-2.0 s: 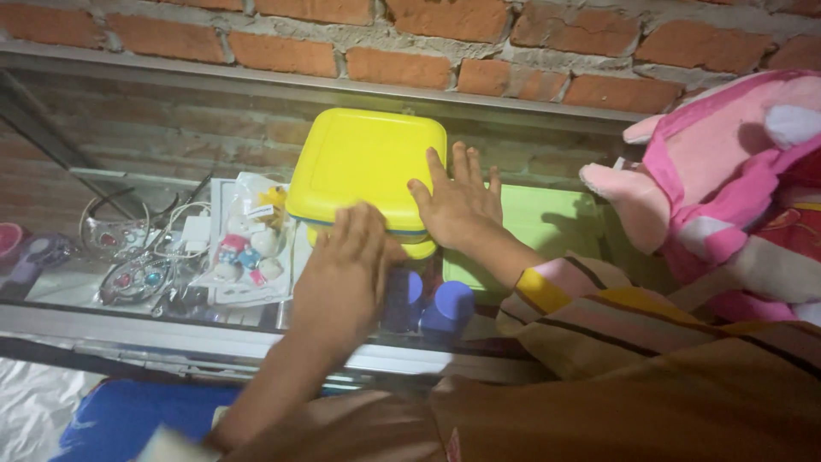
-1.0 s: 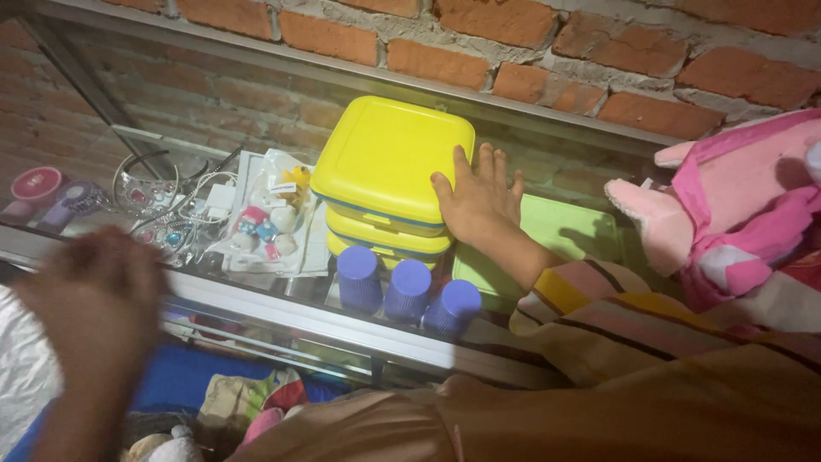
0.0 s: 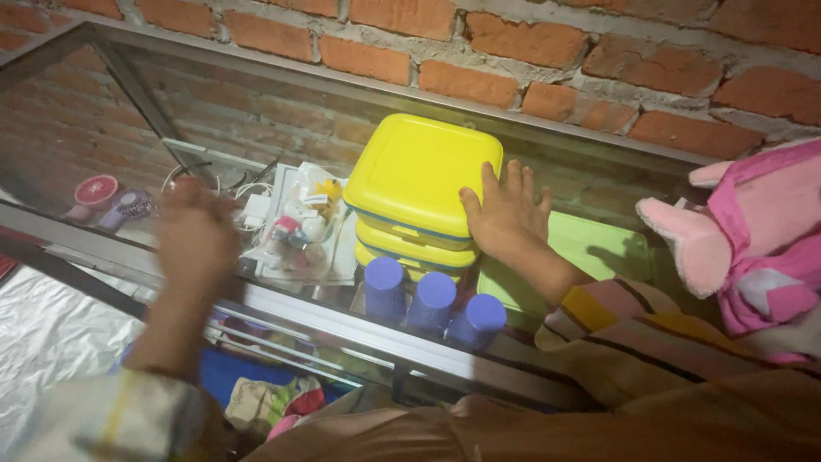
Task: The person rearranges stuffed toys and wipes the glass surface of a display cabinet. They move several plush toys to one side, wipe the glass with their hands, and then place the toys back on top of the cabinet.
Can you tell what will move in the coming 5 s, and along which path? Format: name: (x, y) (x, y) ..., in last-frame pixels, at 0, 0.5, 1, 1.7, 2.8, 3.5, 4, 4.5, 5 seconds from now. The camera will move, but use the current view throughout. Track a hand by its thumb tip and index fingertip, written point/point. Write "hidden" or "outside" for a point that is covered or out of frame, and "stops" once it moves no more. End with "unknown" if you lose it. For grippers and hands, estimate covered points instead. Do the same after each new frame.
reddish-pink wiping cloth: (189, 190) (159, 203) (241, 122) (370, 67) (89, 177) (10, 181) (129, 169) (126, 169) (162, 204)
left hand: (229, 196)/(218, 195) (202, 202)/(112, 175) (291, 127)/(224, 101) (421, 100)/(397, 75) (120, 189)/(113, 188) (43, 166)/(11, 161) (153, 182)/(125, 159) (153, 179)/(126, 155) (184, 230)/(200, 213)
right hand: (465, 194)/(490, 164) (463, 194)/(488, 166) (358, 189)/(389, 150) (370, 191)/(396, 145) (355, 197)/(383, 165) (206, 215)/(240, 168) (200, 206)/(236, 162) (201, 207)/(238, 163) (233, 209)/(248, 165)

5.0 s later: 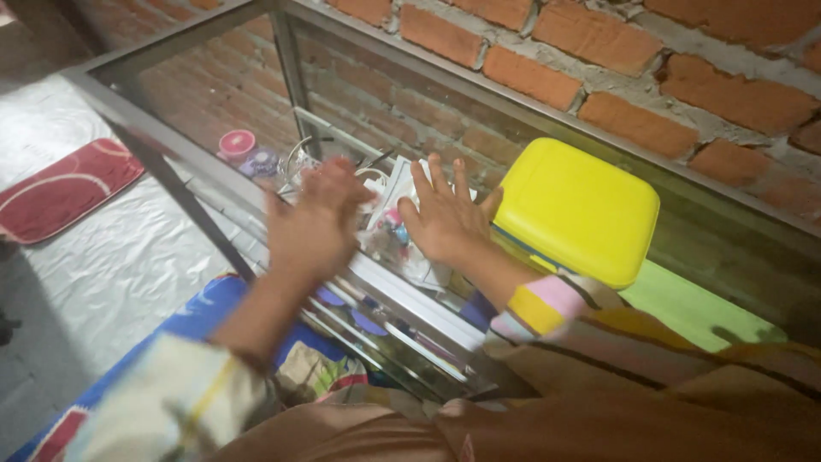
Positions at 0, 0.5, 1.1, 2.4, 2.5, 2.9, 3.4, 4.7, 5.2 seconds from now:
reddish-pink wiping cloth: (336, 184) (279, 159) (283, 163) (298, 59) (289, 49) (262, 5) (292, 12) (124, 69) (243, 106)
left hand: (350, 213)/(362, 199) (303, 181)/(295, 155) (302, 182)/(291, 151) (305, 65)/(304, 51) (301, 61)/(302, 48) (286, 10)/outside (311, 22)/(308, 12) (150, 71)/(121, 53) (230, 94)/(236, 73)
right hand: (401, 203)/(417, 162) (399, 195)/(416, 156) (387, 199)/(417, 159) (285, 111)/(318, 82) (288, 113)/(323, 82) (290, 109)/(325, 77) (288, 109)/(323, 77) (280, 112)/(312, 79) (295, 116)/(314, 83)

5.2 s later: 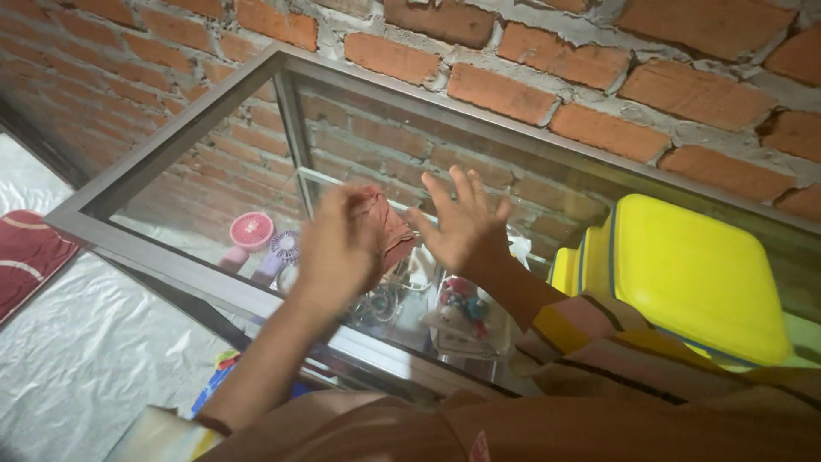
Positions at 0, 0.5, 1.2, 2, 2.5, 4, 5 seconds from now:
reddish-pink wiping cloth: (382, 226) (352, 233) (514, 135) (379, 97) (521, 133) (209, 119) (298, 155)
left hand: (373, 216)/(365, 184) (242, 200)/(185, 178) (247, 199)/(194, 176) (249, 198)/(196, 183) (244, 201)/(193, 181) (253, 190)/(211, 174) (224, 175)/(156, 167)
right hand: (415, 218)/(431, 177) (364, 221)/(359, 197) (505, 148)/(510, 138) (394, 110)/(373, 105) (523, 166)/(519, 144) (241, 143)/(197, 129) (328, 188)/(293, 169)

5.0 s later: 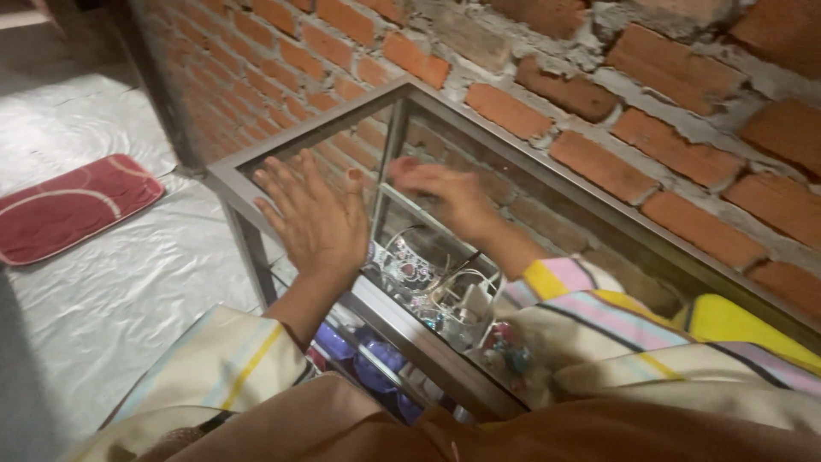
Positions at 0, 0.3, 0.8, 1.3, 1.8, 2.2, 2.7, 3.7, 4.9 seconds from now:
reddish-pink wiping cloth: (408, 172) (573, 193) (574, 214) (606, 221) (409, 226) (419, 229) (369, 181) (287, 171) (235, 152)
left hand: (354, 176)/(298, 152) (358, 180)/(308, 153) (354, 200)/(296, 156) (356, 205)/(304, 160) (354, 203)/(300, 165) (357, 194)/(319, 169) (400, 214)/(404, 188) (321, 178)/(299, 177) (276, 177)/(265, 177)
right hand: (425, 209)/(404, 185) (577, 230)/(558, 195) (566, 230)/(558, 216) (582, 241)/(603, 210) (436, 226)/(427, 202) (489, 242)/(505, 213) stops

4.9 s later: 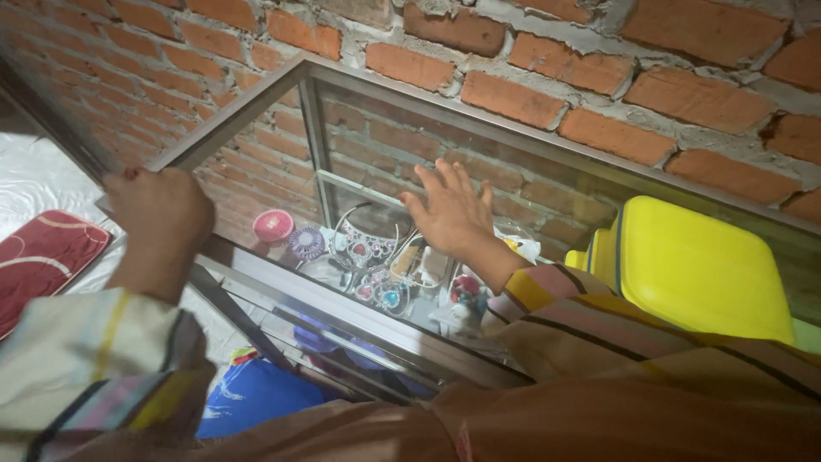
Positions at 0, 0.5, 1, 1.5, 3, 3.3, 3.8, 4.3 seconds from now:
reddish-pink wiping cloth: (133, 176) (324, 224) (368, 220) (377, 147) (385, 100) (333, 118) (339, 140) (456, 148)
left hand: (185, 189)/(175, 193) (379, 242)/(366, 244) (270, 200)/(235, 175) (279, 196)/(243, 172) (279, 201)/(236, 176) (273, 200)/(233, 176) (270, 201)/(228, 175) (261, 204)/(221, 175)
right hand: (406, 199)/(421, 168) (406, 202)/(422, 173) (332, 252)/(319, 223) (367, 172)/(363, 157) (381, 122)/(368, 110) (371, 147)/(336, 122) (360, 170)/(328, 148) (461, 180)/(442, 151)

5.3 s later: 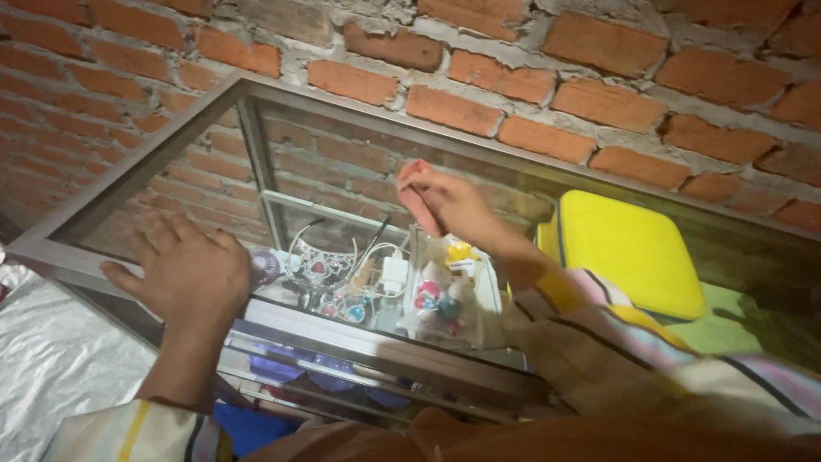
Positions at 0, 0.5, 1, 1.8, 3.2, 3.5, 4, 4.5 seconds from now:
reddish-pink wiping cloth: (417, 190) (438, 195) (355, 146) (436, 116) (466, 197) (350, 191) (430, 233) (113, 204)
left hand: (214, 238)/(167, 210) (409, 217)/(397, 199) (368, 176)/(354, 148) (436, 139)/(440, 132) (460, 219)/(478, 204) (351, 217)/(366, 190) (422, 265)/(444, 236) (146, 233)/(141, 223)
right hand: (427, 195)/(410, 182) (480, 219)/(491, 192) (486, 214)/(498, 187) (488, 214)/(499, 188) (483, 218)/(496, 190) stops

